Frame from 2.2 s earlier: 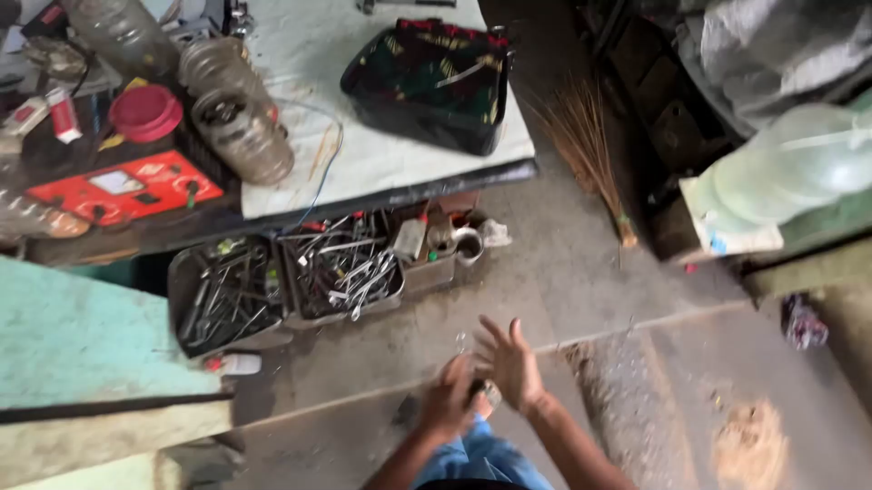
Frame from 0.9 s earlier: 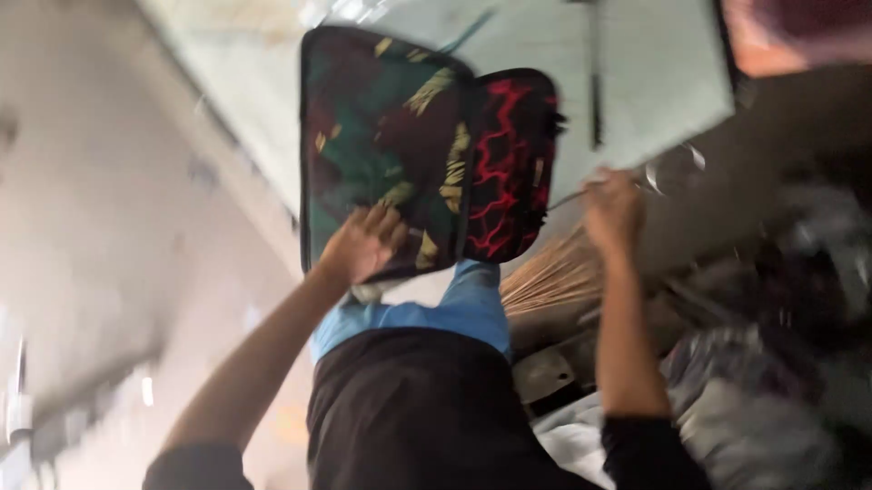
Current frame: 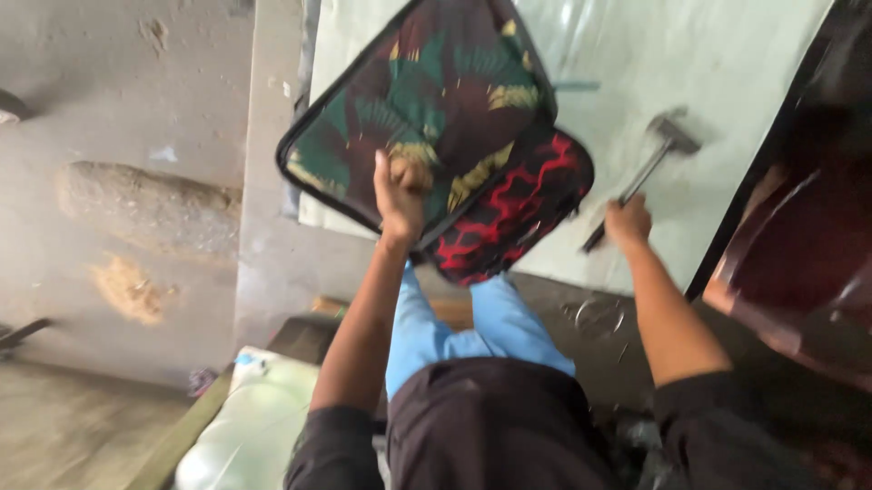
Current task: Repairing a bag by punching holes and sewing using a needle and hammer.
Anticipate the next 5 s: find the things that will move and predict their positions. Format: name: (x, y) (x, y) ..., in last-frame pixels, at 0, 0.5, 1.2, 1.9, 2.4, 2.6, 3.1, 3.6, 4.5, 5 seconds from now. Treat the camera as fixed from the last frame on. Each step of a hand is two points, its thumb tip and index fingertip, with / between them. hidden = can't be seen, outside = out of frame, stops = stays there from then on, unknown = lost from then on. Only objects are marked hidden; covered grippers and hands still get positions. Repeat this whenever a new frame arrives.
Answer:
camouflage bag with red-patterned flap: (436, 136) (452, 148) (478, 136) (478, 140) (478, 140) (478, 140) (478, 140) (485, 145) (460, 138) (460, 138)
metal hammer: (647, 170) (660, 158) (671, 157) (671, 157) (671, 157) (671, 157) (671, 157) (679, 148) (544, 182) (535, 171)
thin bent metal needle: hidden (459, 245) (525, 179) (544, 183) (536, 190) (534, 198) (517, 203) (509, 204) (522, 217) (534, 228)
left hand: (376, 156)/(399, 192) (404, 188)/(433, 203) (492, 207)/(447, 186) (504, 208)/(456, 185) (504, 210)/(456, 187) (506, 213)/(464, 193) (516, 212)/(513, 194) (527, 217)/(528, 201) (519, 235)/(517, 215) (535, 208)/(520, 216)
right hand: (612, 200)/(633, 198) (615, 190)/(653, 175) (520, 181)/(520, 174) (506, 186)/(504, 179) (503, 189)/(503, 182) (502, 191)/(500, 185) (528, 198)/(526, 175) (655, 164)/(673, 152) (533, 230)/(566, 224) (525, 233)/(556, 216)

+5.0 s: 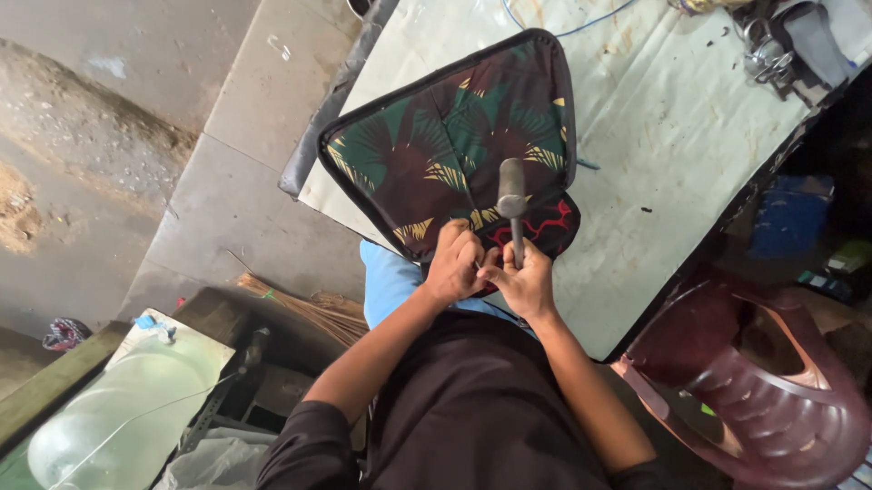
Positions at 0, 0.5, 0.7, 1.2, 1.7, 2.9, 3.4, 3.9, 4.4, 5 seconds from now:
metal hammer: (515, 220) (514, 229) (514, 226) (526, 206) (515, 208) (544, 394) (537, 375) (490, 297) (492, 312) (586, 319)
thin bent metal needle: (476, 261) (473, 259) (469, 254) (448, 235) (440, 224) (452, 229) (441, 231) (442, 231) (442, 245) (447, 201)
left hand: (497, 253)/(481, 253) (500, 259)/(471, 261) (496, 253)/(471, 258) (500, 252)/(492, 227) (495, 248)/(482, 245) (479, 234)/(469, 236) (470, 218)/(445, 235) (473, 222)/(454, 236) (469, 236)/(457, 240) (517, 227)/(477, 231)
right hand: (480, 272)/(511, 268) (485, 281)/(512, 274) (480, 280)/(513, 274) (489, 247)/(519, 249) (477, 258)/(515, 258) (536, 382)/(540, 349) (528, 360)/(525, 342) (499, 350)/(507, 346) (501, 328)/(500, 342) (577, 319)/(550, 343)

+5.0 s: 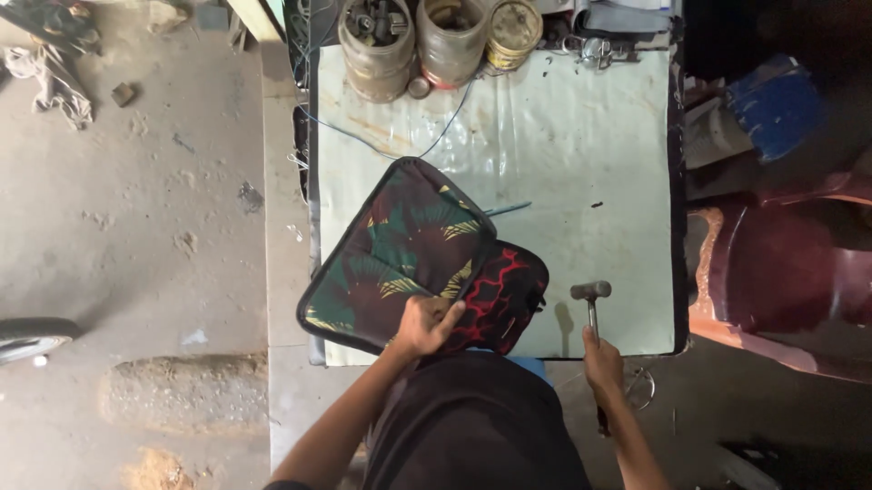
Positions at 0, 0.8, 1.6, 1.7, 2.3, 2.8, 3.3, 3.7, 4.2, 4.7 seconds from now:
camouflage bag with red-patterned flap: (416, 261) (416, 261) (416, 261) (416, 261) (427, 280) (416, 272) stops
metal hammer: (593, 324) (591, 214) (590, 202) (590, 198) (551, 205) stops
thin bent metal needle: (419, 308) (394, 264) (499, 169) stops
left hand: (460, 301)/(438, 320) (371, 226)/(375, 249) (492, 89)/(494, 100) (481, 108)/(477, 115) (330, 242)/(327, 251) (289, 229)/(286, 238) (329, 175)/(326, 181) (337, 147)/(337, 151) (345, 149)/(336, 152) (295, 122)/(297, 127)
right hand: (588, 328)/(585, 361) (580, 219)/(586, 238) (582, 208)/(594, 226) (581, 202)/(595, 212) (404, 189)/(413, 176) (333, 150)/(348, 145) (332, 137)/(356, 141) (336, 134)/(362, 137) (333, 137)/(357, 138) (327, 139)/(349, 139)

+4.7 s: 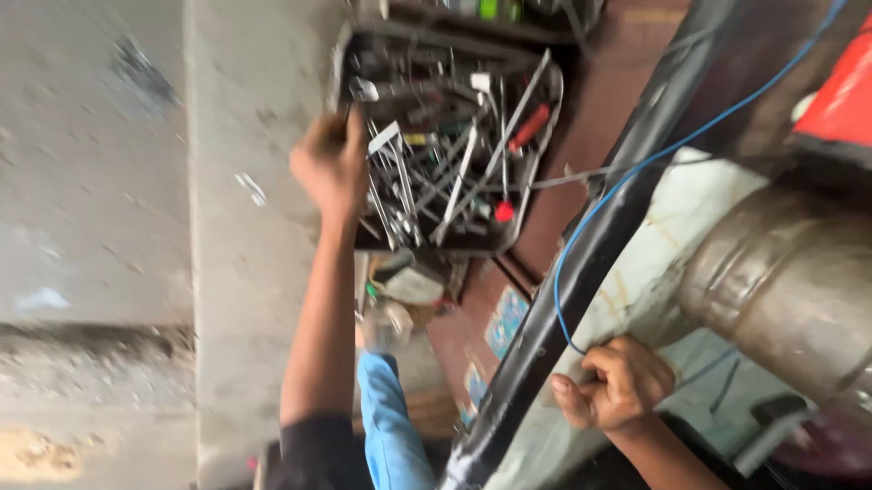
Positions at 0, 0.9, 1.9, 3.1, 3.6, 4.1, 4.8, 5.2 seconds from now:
camouflage bag with red-patterned flap: outside outside outside outside outside outside outside (612, 454)
straight metal awl rod: hidden outside outside outside outside outside outside (748, 361)
left hand: (352, 113)/(350, 115) outside outside outside outside outside outside outside
right hand: (557, 368)/(592, 356) outside outside outside outside outside outside (762, 383)/(761, 379)

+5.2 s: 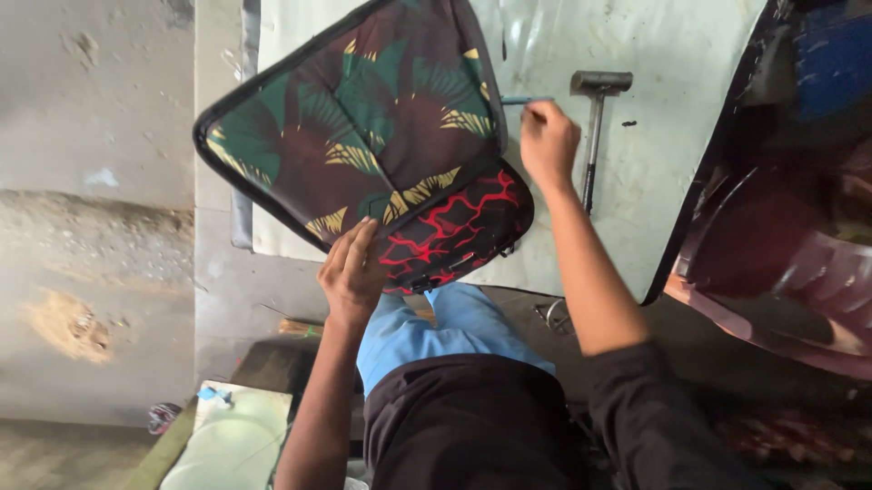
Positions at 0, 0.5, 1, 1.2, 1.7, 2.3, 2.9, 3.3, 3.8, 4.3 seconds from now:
camouflage bag with red-patterned flap: (371, 143) (381, 138) (387, 135) (385, 135) (393, 116) stops
metal hammer: (595, 133) (595, 133) (595, 133) (595, 133) (595, 133) (600, 123) (588, 260) (596, 256) (572, 255) (598, 258)
thin bent metal needle: hidden (512, 41) (535, 128) (546, 171) (549, 215) (553, 227) (545, 223) stops
left hand: (369, 233)/(372, 221) (370, 243)/(375, 227) (390, 209)/(392, 197) (483, 185)/(475, 164) (549, 201)/(548, 198) (535, 235)/(530, 237) (531, 228)/(524, 227) (532, 228)/(526, 228) (529, 228)/(524, 228) (530, 220)/(526, 224)
right hand: (527, 110)/(528, 108) (510, 49)/(519, 56) (545, 136)/(547, 147) (537, 210)/(542, 214) (569, 237)/(556, 240) (567, 157)/(584, 152) (567, 282)/(553, 308) (570, 281)/(553, 305) (554, 278)/(543, 297) (572, 282)/(556, 310)

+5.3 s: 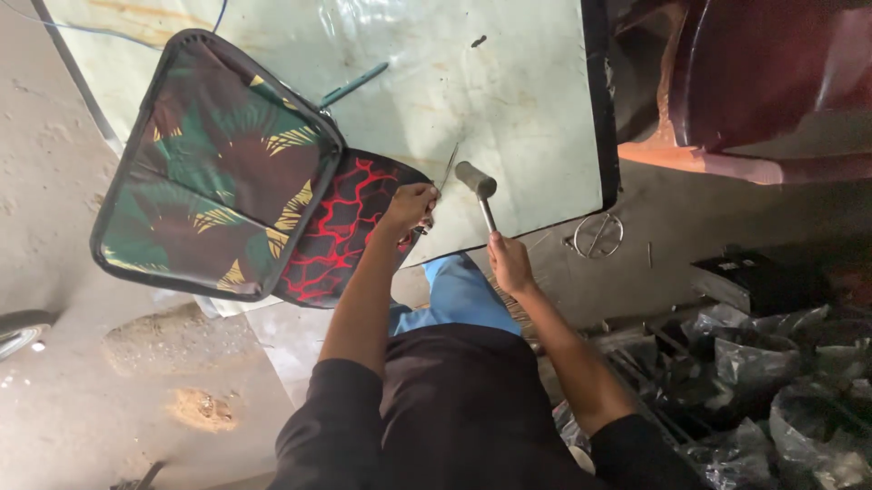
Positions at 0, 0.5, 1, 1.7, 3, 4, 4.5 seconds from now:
metal hammer: (486, 214) (498, 211) (453, 235) (214, 411) (219, 254) stops
thin bent metal needle: (448, 169) (450, 171) (347, 289) (193, 402) (231, 253) (247, 245) (239, 247)
left hand: (434, 189)/(438, 200) (437, 188)/(431, 185) (355, 319)/(352, 309) (208, 419)/(211, 411) (229, 260)/(234, 256) (247, 257)/(252, 256) (236, 253)/(244, 254)
right hand: (496, 233)/(497, 259) (509, 229)/(512, 258) (454, 243)/(470, 257) (242, 405)/(264, 409) (233, 253)/(250, 257) stops

